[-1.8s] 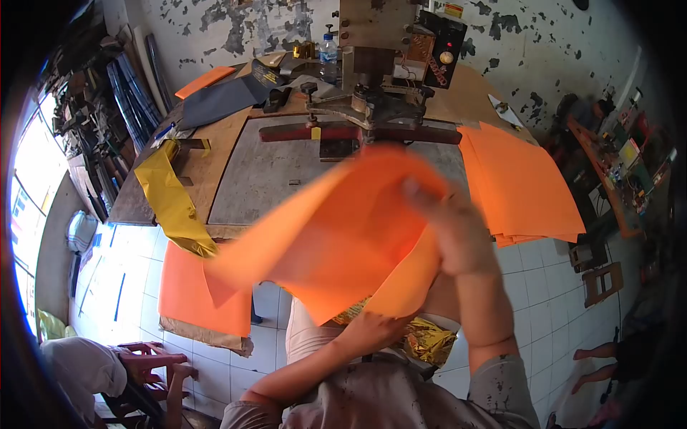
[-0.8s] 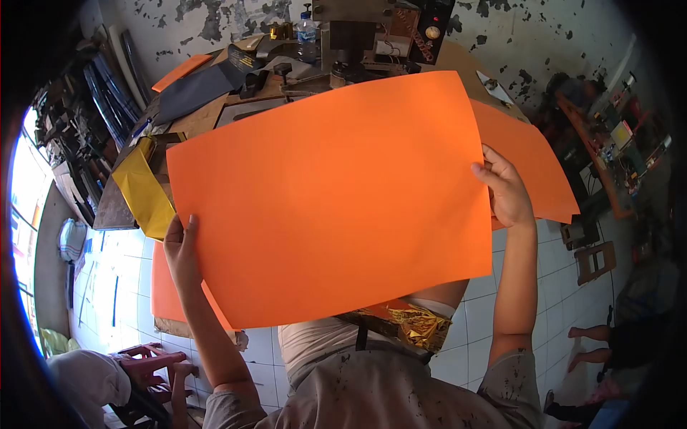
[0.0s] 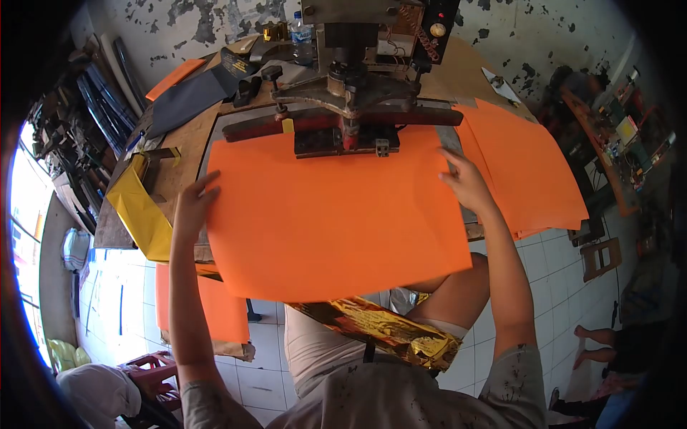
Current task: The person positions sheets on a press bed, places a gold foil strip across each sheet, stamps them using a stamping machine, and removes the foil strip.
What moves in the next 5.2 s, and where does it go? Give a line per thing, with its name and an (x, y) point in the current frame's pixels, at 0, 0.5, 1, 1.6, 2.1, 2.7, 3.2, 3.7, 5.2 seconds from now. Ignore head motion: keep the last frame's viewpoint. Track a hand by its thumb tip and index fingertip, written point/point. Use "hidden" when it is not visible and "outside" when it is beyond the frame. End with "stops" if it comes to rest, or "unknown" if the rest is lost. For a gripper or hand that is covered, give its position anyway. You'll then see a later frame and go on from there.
orange sheet: (337, 212) (274, 163) (275, 168) (271, 163) stops
left hand: (217, 190)/(218, 173) (213, 125)/(213, 121) (211, 123)/(209, 123) (209, 161)/(208, 148) (252, 199)/(253, 178) (253, 202)/(255, 180) (254, 203)/(255, 180) stops
right hand: (441, 175)/(437, 148) (401, 120)/(400, 111) (396, 111)/(394, 101) (419, 155)/(416, 139) (408, 190)/(405, 165) stops

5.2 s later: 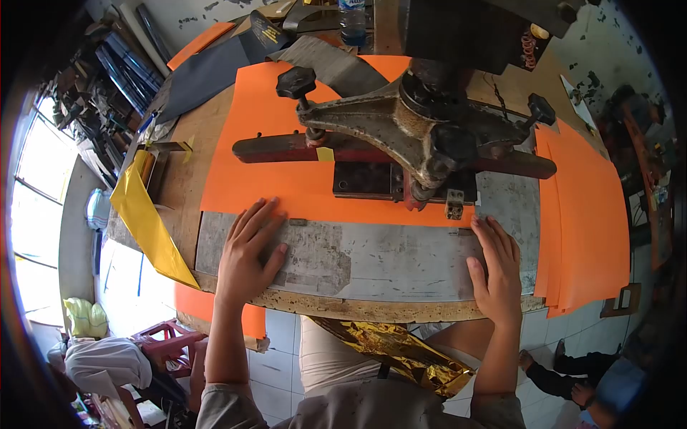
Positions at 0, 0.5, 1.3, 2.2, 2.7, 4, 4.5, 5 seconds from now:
orange sheet: (306, 180) (304, 182) (272, 128) stops
gold foil strip: (360, 338) (360, 338) (360, 338) (284, 353) (317, 350) (377, 293) (363, 209) (367, 203)
left hand: (280, 247)/(282, 215) (281, 247)/(282, 213) (294, 277)/(293, 251) (220, 345)/(219, 328) (245, 314)/(237, 287) (232, 242)/(223, 240) (243, 178)/(232, 176) (254, 164)/(240, 163)
right hand: (472, 258)/(479, 223) (472, 257)/(476, 224) (476, 283)/(479, 271) (457, 410)/(466, 404) (512, 427)/(519, 417) (594, 282)/(595, 284) (547, 199)/(554, 203) (552, 192)/(560, 193)

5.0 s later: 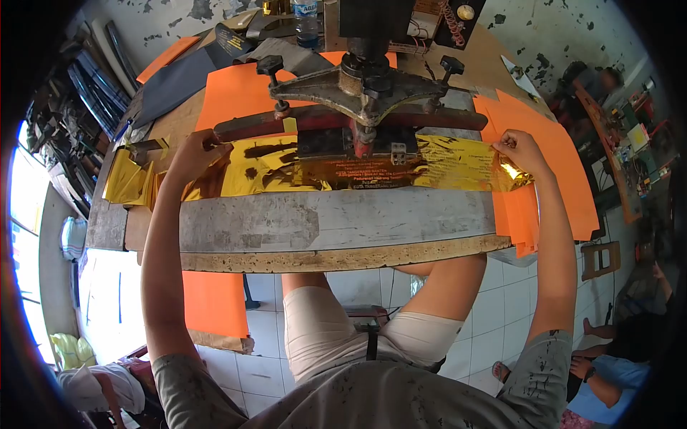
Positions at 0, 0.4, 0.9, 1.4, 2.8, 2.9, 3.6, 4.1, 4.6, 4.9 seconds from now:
gold foil strip: (327, 172) (327, 175) (325, 175) (354, 176) (319, 179) (318, 179) (332, 247) (310, 260) (310, 250) (309, 254)
left hand: (228, 147)/(215, 149) (224, 149)/(216, 146) (223, 149)/(219, 143) (183, 177)/(171, 154) (263, 289)/(221, 272) (263, 289)/(219, 274) (441, 339)/(441, 293) (431, 342)/(450, 318) (412, 333)/(431, 309) (373, 307)/(396, 285)
right hand: (495, 146)/(503, 146) (496, 146)/(504, 147) (496, 147)/(504, 148) (517, 153)/(526, 144) (439, 219)/(449, 189) (440, 218)/(449, 189) (447, 352)/(453, 340) (482, 346)/(506, 295) (496, 332)/(498, 321) (499, 334)/(505, 320)

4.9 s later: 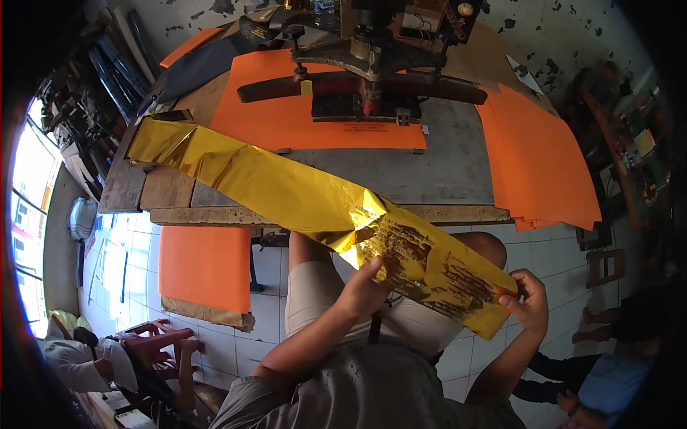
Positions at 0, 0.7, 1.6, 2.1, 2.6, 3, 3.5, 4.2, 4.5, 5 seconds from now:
orange sheet: (295, 114) (295, 114) (295, 114) (295, 114) (295, 114) (287, 110) (291, 111) (309, 177) (316, 201) (321, 211)
gold foil strip: (317, 204) (322, 211) (242, 302) (254, 300) (273, 277) stops
left hand: (373, 256)/(397, 241) (346, 252)/(376, 234) (152, 297)/(163, 279) (209, 300)/(203, 299) (188, 203)/(172, 187) (221, 138)/(205, 137) (221, 121)/(211, 114) (188, 222)/(176, 203) (199, 255)/(182, 231) (197, 267)/(186, 244)
right hand: (500, 297)/(507, 285) (498, 292)/(504, 283) (441, 238)/(468, 215) (440, 238)/(467, 217) (442, 170)/(447, 160) (414, 127)/(427, 120) (414, 126)/(423, 122) (443, 208)/(444, 203) (444, 242)/(445, 228) (437, 238)/(436, 212)

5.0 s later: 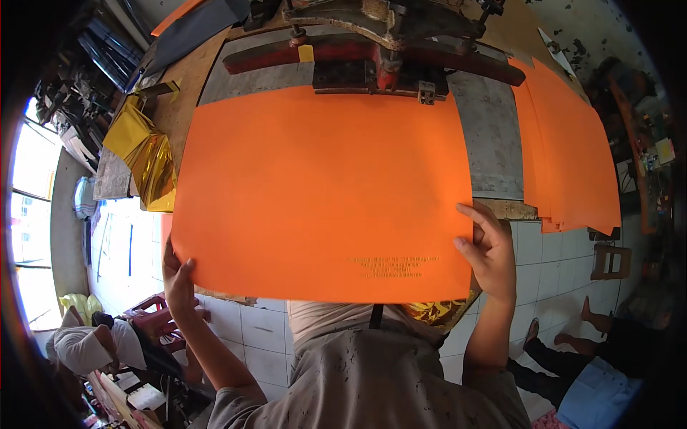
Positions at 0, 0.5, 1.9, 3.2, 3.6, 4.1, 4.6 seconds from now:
orange sheet: (324, 195) (520, 218) (572, 151) stops
orange sheet: hidden hidden (201, 244) (290, 237) (331, 372) (337, 384) (343, 245)
left hand: (189, 262)/(178, 233) (454, 300)/(458, 255) (236, 261)/(234, 263) (172, 309)/(168, 301) (174, 325)/(175, 324) (184, 317)/(186, 317) (211, 239)/(212, 224)
right hand: (457, 242)/(459, 211) (623, 255)/(631, 223) (460, 243)/(477, 208) (423, 298)/(404, 269) (482, 396)/(480, 377) (482, 343)/(477, 325) (503, 224)/(515, 196)

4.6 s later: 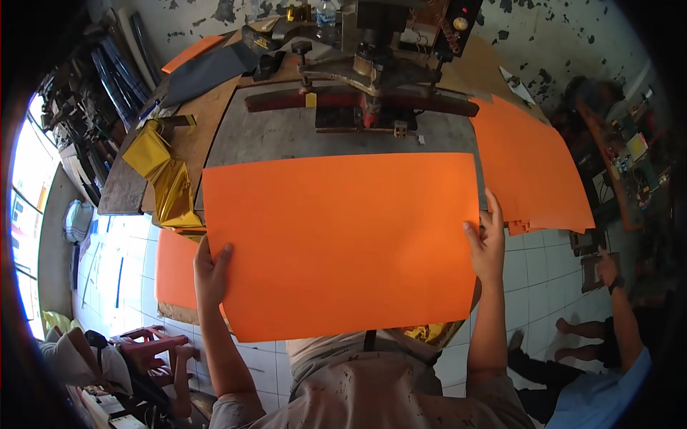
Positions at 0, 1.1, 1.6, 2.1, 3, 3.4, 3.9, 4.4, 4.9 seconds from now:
orange sheet: (341, 245) (294, 133) (291, 137) (289, 137) (288, 135) (296, 124) stops
left hand: (227, 244)/(227, 233) (235, 95)/(233, 95) (232, 93)/(229, 95) (233, 91)/(231, 94) (231, 98)/(224, 90) (268, 167)/(262, 145) (278, 178)/(270, 153) (280, 178)/(272, 152) (290, 173)/(283, 145)
right hand: (468, 219)/(474, 197) (413, 97)/(409, 77) (409, 96)/(405, 74) (408, 97)/(404, 77) (413, 98)/(411, 79) (427, 165)/(427, 143) (423, 169)/(428, 146) (422, 170)/(427, 143) (418, 170)/(420, 140)

